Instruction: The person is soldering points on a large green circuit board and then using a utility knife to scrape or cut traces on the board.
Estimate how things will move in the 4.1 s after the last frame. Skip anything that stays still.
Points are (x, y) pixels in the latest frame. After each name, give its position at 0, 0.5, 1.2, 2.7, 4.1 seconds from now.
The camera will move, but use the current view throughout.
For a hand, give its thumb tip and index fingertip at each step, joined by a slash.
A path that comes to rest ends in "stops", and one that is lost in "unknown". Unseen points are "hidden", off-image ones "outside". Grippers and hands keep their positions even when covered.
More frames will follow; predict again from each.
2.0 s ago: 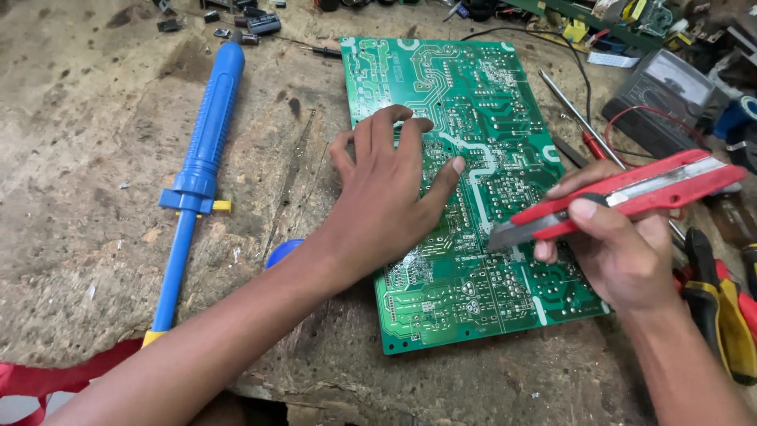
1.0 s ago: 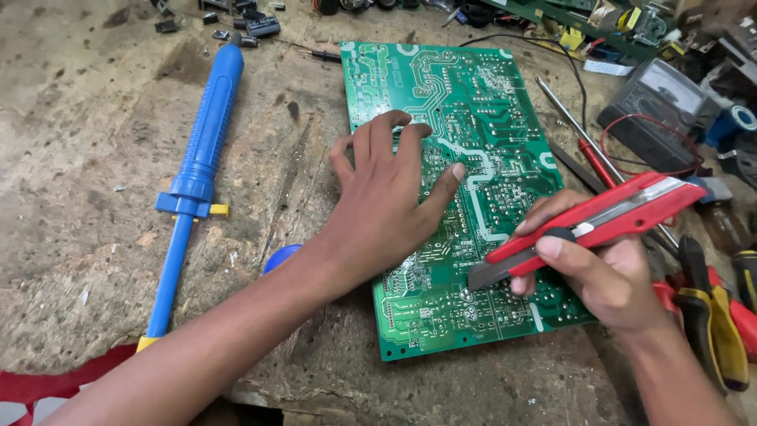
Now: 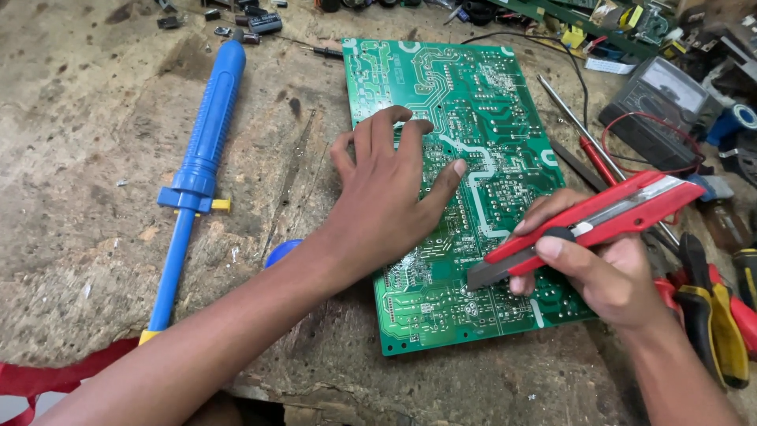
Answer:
red utility knife: (591, 224) (590, 222) (587, 225) (680, 210) (601, 235)
left hand: (461, 163)/(432, 134) (461, 164)/(432, 135) (461, 164)/(432, 134) (483, 148)/(459, 107) (471, 198)/(436, 156)
right hand: (542, 243)/(527, 230) (540, 245)/(526, 230) (539, 248)/(523, 232) (612, 209)/(591, 188) (524, 259)/(532, 240)

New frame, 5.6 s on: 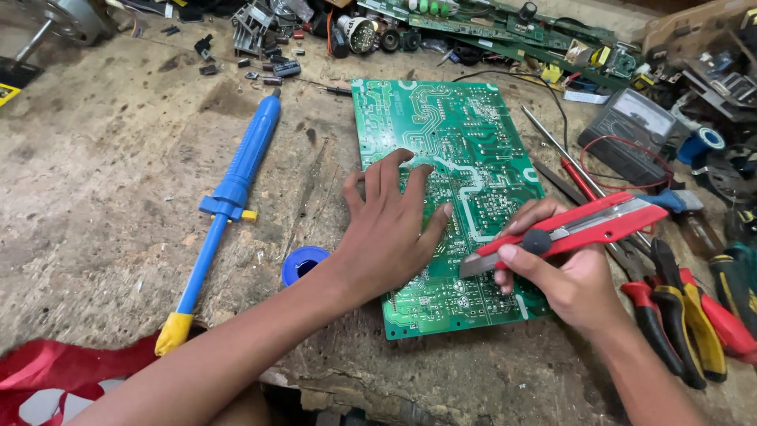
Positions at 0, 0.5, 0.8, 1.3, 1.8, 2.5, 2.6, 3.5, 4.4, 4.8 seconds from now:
red utility knife: (568, 231) (561, 234) (564, 233) (564, 237) (565, 233) (562, 238) (563, 235) (588, 224) (598, 221) (598, 225)
right hand: (506, 249)/(511, 236) (503, 255)/(510, 241) (505, 252)/(511, 239) (507, 254)/(513, 240) (505, 255)/(512, 241) (504, 255)/(511, 241) (504, 256)/(511, 242) (526, 240)/(534, 228) (536, 234)/(549, 225) (539, 237)/(551, 226)

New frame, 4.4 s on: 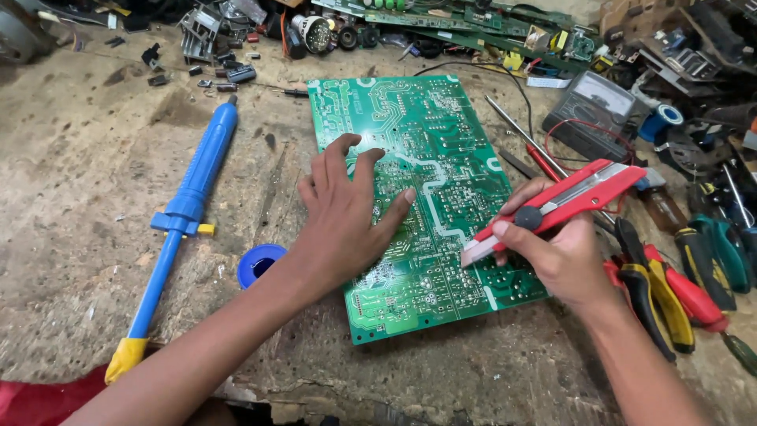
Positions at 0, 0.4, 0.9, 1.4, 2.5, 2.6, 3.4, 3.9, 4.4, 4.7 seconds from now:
red utility knife: (555, 207) (554, 211) (554, 213) (556, 211) (555, 212) (551, 216) (561, 218) stops
right hand: (497, 225)/(508, 215) (499, 228)/(510, 216) (498, 235)/(509, 223) (497, 234)/(510, 222) (499, 232)/(510, 220) (499, 233)/(510, 221) (504, 236)/(515, 222) (500, 243)/(507, 233) (502, 239)/(510, 229) (500, 237)/(509, 224)

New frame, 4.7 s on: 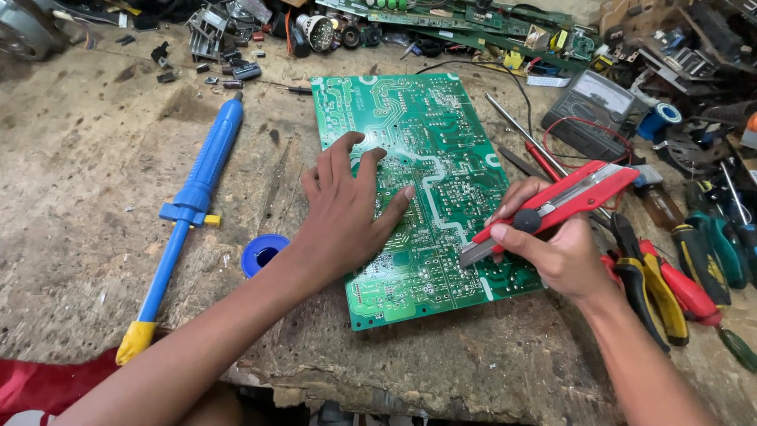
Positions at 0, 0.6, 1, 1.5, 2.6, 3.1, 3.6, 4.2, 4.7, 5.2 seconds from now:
red utility knife: (551, 211) (551, 210) (554, 208) (555, 209) (553, 206) (552, 204) (554, 204) (549, 211) (548, 212) (567, 211)

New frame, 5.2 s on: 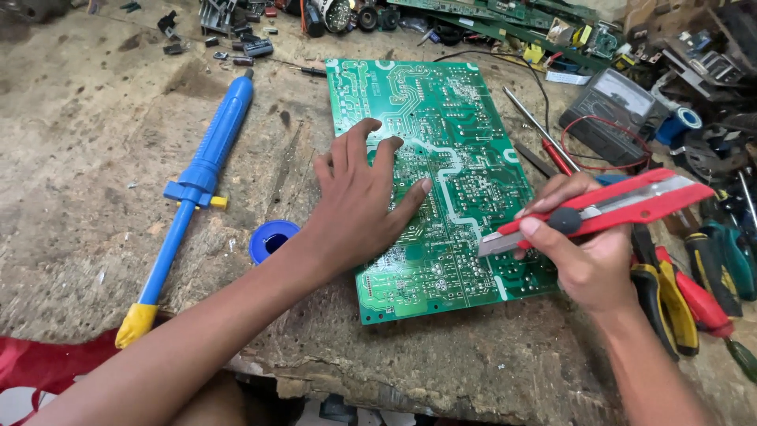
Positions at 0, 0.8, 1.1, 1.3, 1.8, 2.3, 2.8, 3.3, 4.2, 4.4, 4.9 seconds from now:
red utility knife: (597, 212) (570, 215) (569, 217) (570, 216) (572, 213) (572, 214) (568, 218) (559, 219) stops
right hand: (523, 225)/(538, 216) (506, 226)/(518, 215) (505, 231)/(516, 218) (508, 227)/(522, 216) (509, 224)/(523, 211) (510, 224)/(523, 210) (505, 225)/(520, 210) (509, 229)/(515, 208) (511, 233)/(515, 214) stops

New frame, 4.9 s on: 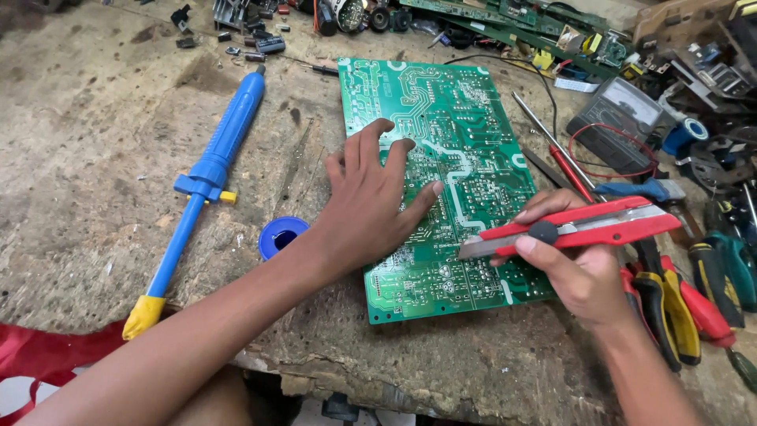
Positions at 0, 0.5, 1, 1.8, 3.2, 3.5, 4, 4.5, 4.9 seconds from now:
right hand: (523, 238)/(528, 219) (522, 237)/(528, 220) (523, 236)/(528, 220) (514, 247)/(519, 228) (520, 241)/(528, 224) (520, 240)/(529, 224) (519, 240)/(527, 224) (514, 239)/(523, 222) (509, 243)/(517, 224)

